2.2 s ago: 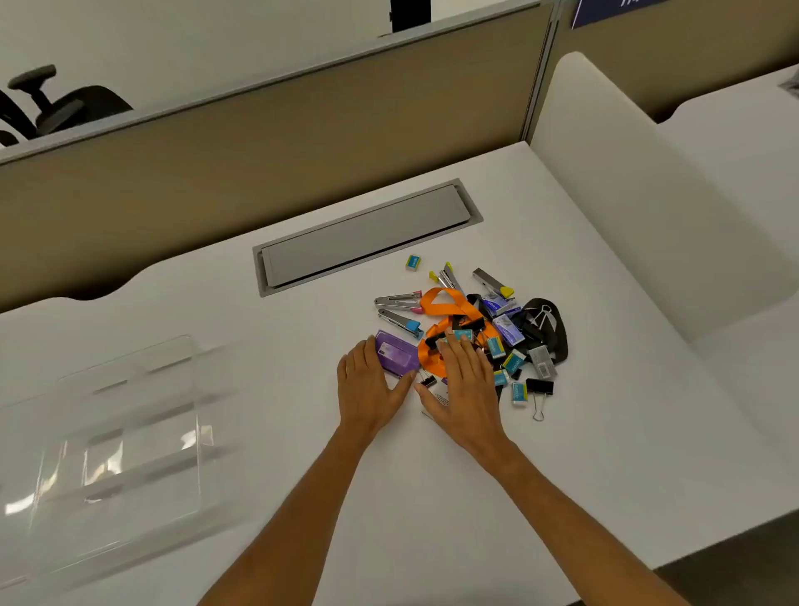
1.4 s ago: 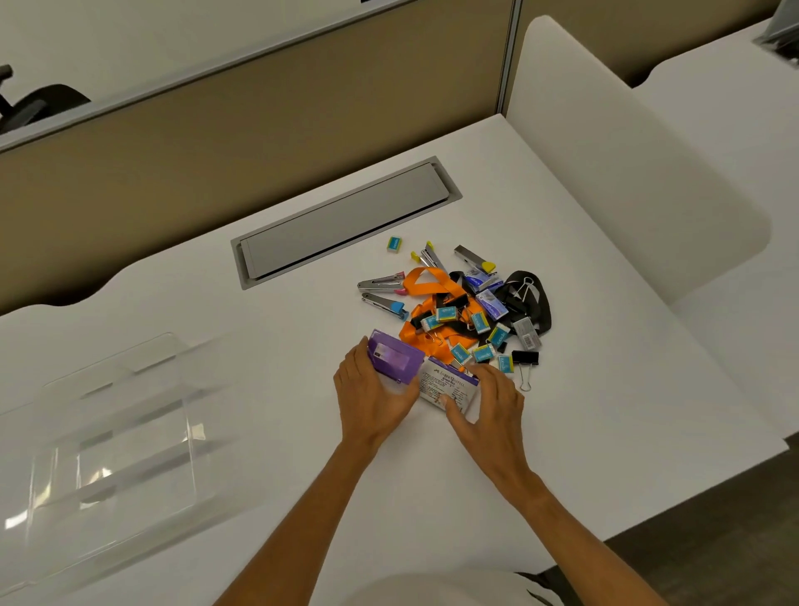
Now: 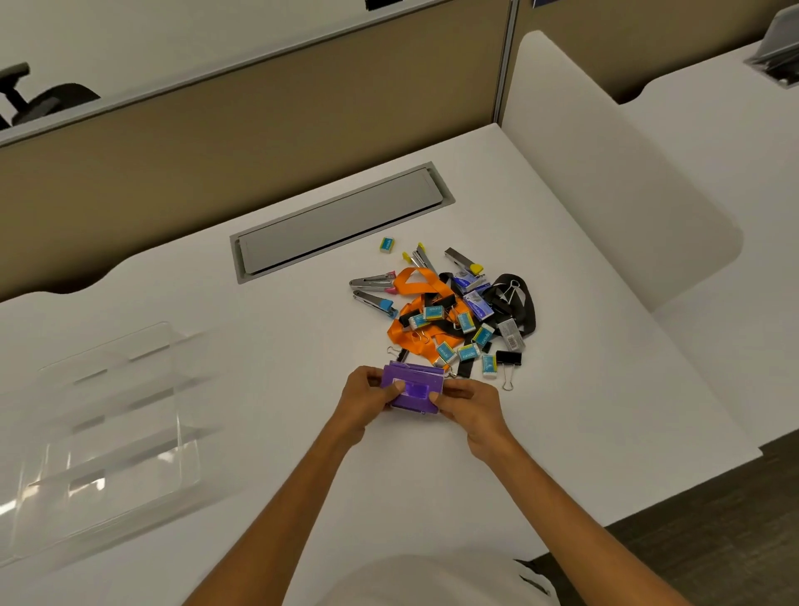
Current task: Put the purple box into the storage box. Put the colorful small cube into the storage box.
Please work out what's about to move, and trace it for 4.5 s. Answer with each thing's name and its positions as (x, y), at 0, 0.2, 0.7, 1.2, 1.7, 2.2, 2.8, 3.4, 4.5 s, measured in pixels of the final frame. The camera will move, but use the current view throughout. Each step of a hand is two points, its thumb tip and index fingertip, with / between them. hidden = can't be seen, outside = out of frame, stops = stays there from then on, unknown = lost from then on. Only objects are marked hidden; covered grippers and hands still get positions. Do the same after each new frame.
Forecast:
purple box: (412, 389) (401, 386) (299, 400) (153, 455) (154, 459) (180, 457) (158, 474) stops
purple box with white label: (418, 369) (403, 365) hidden hidden hidden hidden hidden hidden hidden
left hand: (403, 383)/(387, 376) (388, 383)/(371, 375) (270, 407)/(264, 400) (117, 469)/(119, 461) (116, 473)/(109, 470) (141, 472)/(133, 464) (153, 452)/(145, 434) (317, 409)/(309, 380) (440, 318)/(438, 294)
right hand: (430, 395)/(440, 383) (421, 389)/(432, 377) (304, 404)/(318, 387) (144, 461)/(162, 441) (152, 458)/(165, 442) (184, 452)/(197, 429) (211, 464)/(228, 446) (388, 397)/(399, 384) (436, 351)/(447, 337)

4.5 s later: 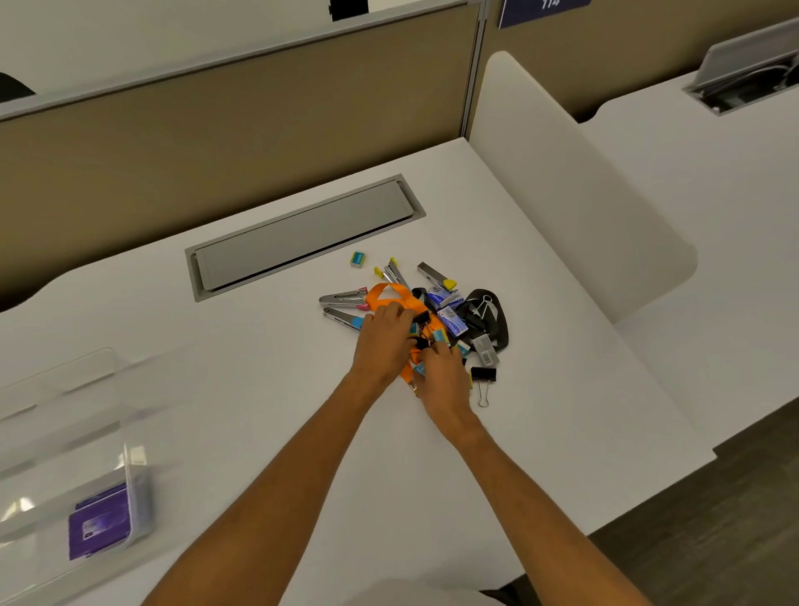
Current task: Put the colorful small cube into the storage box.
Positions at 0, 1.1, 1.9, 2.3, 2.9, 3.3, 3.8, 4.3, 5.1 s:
bunch of small blue-yellow cubes: (437, 340) (415, 353) (445, 353) (484, 372) (408, 374) (403, 376) (382, 382) (245, 428) (19, 545)
left hand: (415, 336)/(412, 311) (387, 341)/(378, 334) (426, 345)/(412, 351) (451, 352)/(445, 324) (407, 361)/(417, 358) (400, 359)/(413, 359) (361, 365)/(379, 362) (177, 426)/(219, 419) outside
right hand: (411, 370)/(422, 354) (431, 380)/(441, 361) (446, 368)/(459, 349) (468, 375)/(482, 356) (466, 399)/(470, 370) (454, 399)/(464, 372) (369, 396)/(367, 363) (244, 389)/(232, 416) outside

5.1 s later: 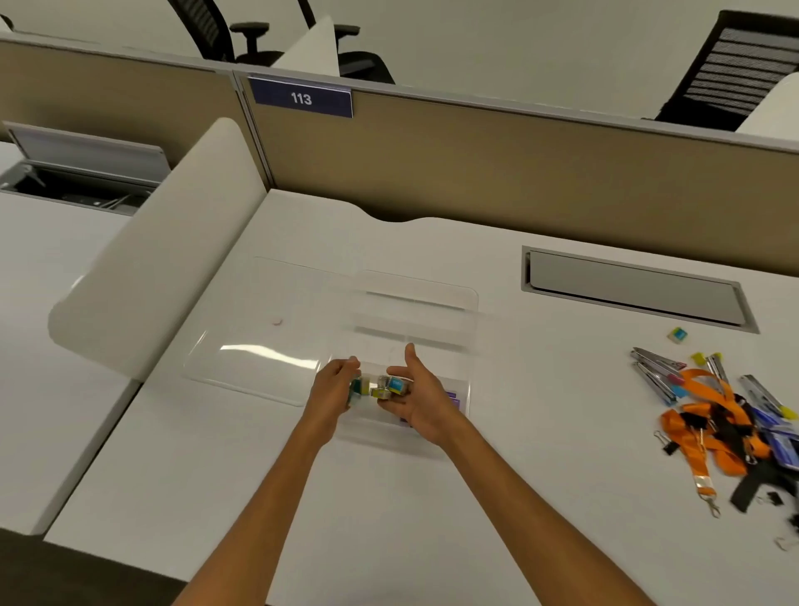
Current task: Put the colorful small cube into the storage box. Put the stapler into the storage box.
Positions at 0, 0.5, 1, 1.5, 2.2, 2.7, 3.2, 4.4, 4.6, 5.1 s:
blue-tipped stapler: (658, 382) (658, 382) (658, 382) (658, 382) (664, 391) (645, 340) (601, 342) (620, 364) (589, 352) (408, 333)
pink-tipped stapler: (659, 365) (659, 365) (659, 365) (659, 365) (659, 365) (649, 361) (665, 364) (612, 376) (590, 367) (493, 357)
left hand: (355, 359)/(361, 364) (354, 341)/(365, 355) (533, 386)/(531, 389) (642, 416)/(642, 409) (659, 391)/(661, 376) (648, 348)/(638, 339) (616, 341)/(606, 341) (634, 368)/(628, 344) (594, 362)/(594, 335) (397, 347)/(405, 326)
right hand: (405, 348)/(385, 375) (413, 355)/(401, 371) (571, 391)/(558, 398) (700, 428)/(689, 430) (734, 390)/(725, 392) (671, 372)/(678, 357) (675, 362)/(678, 352) (641, 367)/(638, 357) (623, 369)/(621, 349) (510, 366)/(516, 347)

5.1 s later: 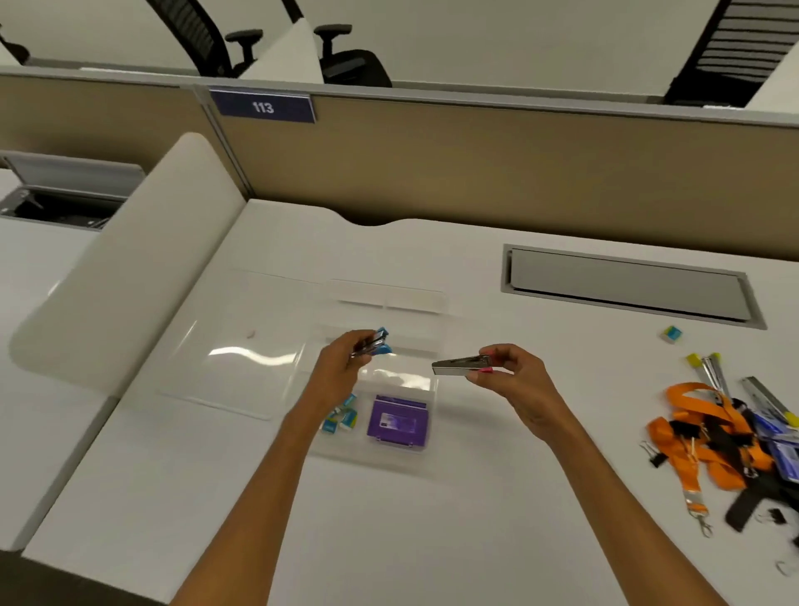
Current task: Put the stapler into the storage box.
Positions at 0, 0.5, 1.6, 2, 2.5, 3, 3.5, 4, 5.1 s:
blue-tipped stapler: (372, 344) (344, 364) stops
pink-tipped stapler: (462, 366) (416, 356) (340, 347) (346, 348) stops
yellow-tipped stapler: (770, 402) (770, 402) (770, 402) (770, 402) (770, 402) (762, 395) (771, 363) (708, 360) (553, 355)
yellow-tipped stapler: (709, 371) (709, 371) (709, 371) (709, 371) (709, 371) (709, 371) (709, 371) (694, 364) (529, 339)
left hand: (358, 359)/(366, 338) (330, 364)/(340, 355) (304, 350)/(311, 341) (371, 356)/(379, 348) (549, 400)/(547, 377) (580, 425)/(565, 383) (580, 425)/(571, 384) (583, 428)/(572, 384) (533, 355)/(532, 344)
right hand: (468, 378)/(477, 357) (410, 366)/(427, 346) (348, 355)/(356, 324) (452, 348)/(459, 337) (655, 408)/(663, 402) (778, 397)/(798, 398) (780, 373)/(793, 372) (700, 368)/(725, 366) (527, 343)/(529, 356)

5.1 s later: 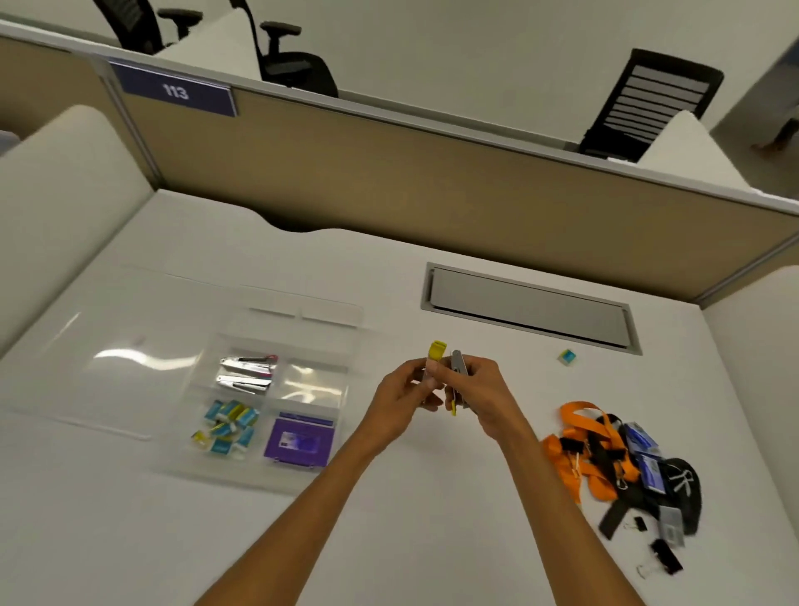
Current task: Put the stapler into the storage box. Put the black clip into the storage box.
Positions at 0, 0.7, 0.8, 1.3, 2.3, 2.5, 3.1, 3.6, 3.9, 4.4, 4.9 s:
yellow-tipped stapler: (457, 375) (365, 391) (351, 385) (252, 366) (235, 367) stops
yellow-tipped stapler: (434, 359) (257, 374) (259, 374) (227, 385) stops
small black binder clip: (546, 474) (546, 474) (546, 474) (546, 474) (546, 474) (546, 474) (546, 474) (546, 474) (546, 474) (544, 478) (508, 434)
large black binder clip: (572, 446) (572, 446) (572, 446) (572, 446) (572, 446) (572, 446) (572, 446) (572, 445) (576, 447) (621, 462) (558, 450)
left hand: (436, 375)/(438, 364) (234, 370)/(243, 359) (237, 369)/(243, 359) (187, 356)/(198, 340) (333, 360)/(325, 341) (382, 377)/(374, 354) (464, 452)/(454, 402) (464, 452)/(454, 401) (498, 469)/(508, 444) (562, 478)/(564, 470) (510, 440)/(511, 426)
right hand: (430, 363)/(433, 375) (354, 362)/(352, 376) (341, 360)/(342, 372) (254, 364)/(261, 361) (374, 374)/(381, 369) (428, 396)/(436, 389) (593, 440)/(592, 432) (565, 438)/(583, 437) (568, 443)/(579, 439) (608, 458)/(624, 449) (539, 453)/(553, 434)

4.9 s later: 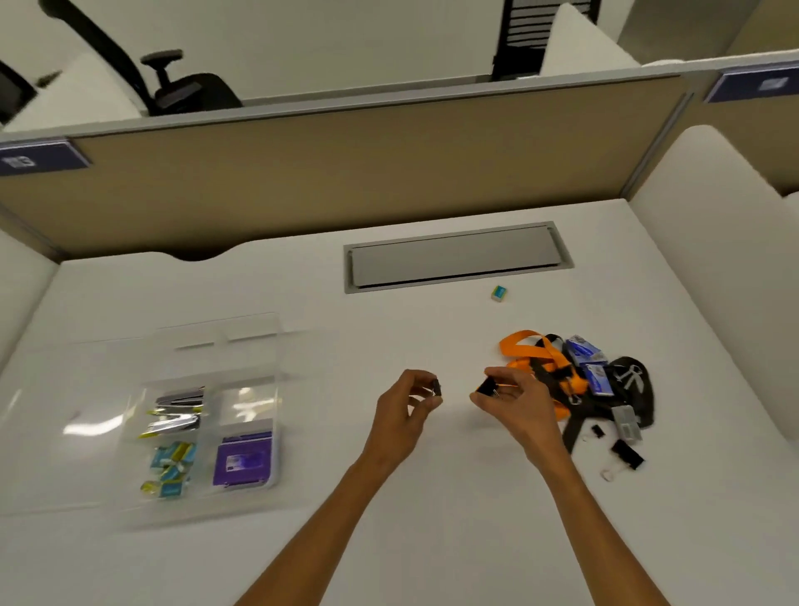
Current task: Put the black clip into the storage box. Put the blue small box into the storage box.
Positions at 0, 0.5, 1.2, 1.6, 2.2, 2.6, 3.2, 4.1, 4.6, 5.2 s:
small black binder clip: (432, 389) (237, 396) (239, 415) stops
large black binder clip: (489, 387) (332, 409) (249, 393) (255, 396) (248, 399) stops
small blue box: (597, 380) (597, 380) (597, 380) (597, 380) (597, 380) (597, 380) (597, 380) (589, 368) (600, 343) (578, 326)
small blue box: (583, 350) (583, 350) (583, 350) (583, 350) (583, 350) (583, 350) (583, 350) (583, 350) (583, 350) (571, 333)
left hand: (430, 394)/(428, 381) (234, 405)/(236, 392) (193, 405)/(203, 383) (192, 411)/(198, 392) (287, 391)/(298, 379) (391, 432)/(400, 406) (413, 442)/(416, 400) (413, 443)/(416, 399) (418, 440)/(420, 397) (490, 363)/(489, 343)
right hand: (468, 397)/(480, 374) (314, 426)/(327, 397) (242, 406)/(238, 390) (248, 408)/(248, 388) (404, 382)/(408, 373) (531, 413)/(532, 409) (606, 427)/(635, 417) (584, 380)/(605, 366) (595, 353)/(607, 347) (571, 349)/(579, 325)

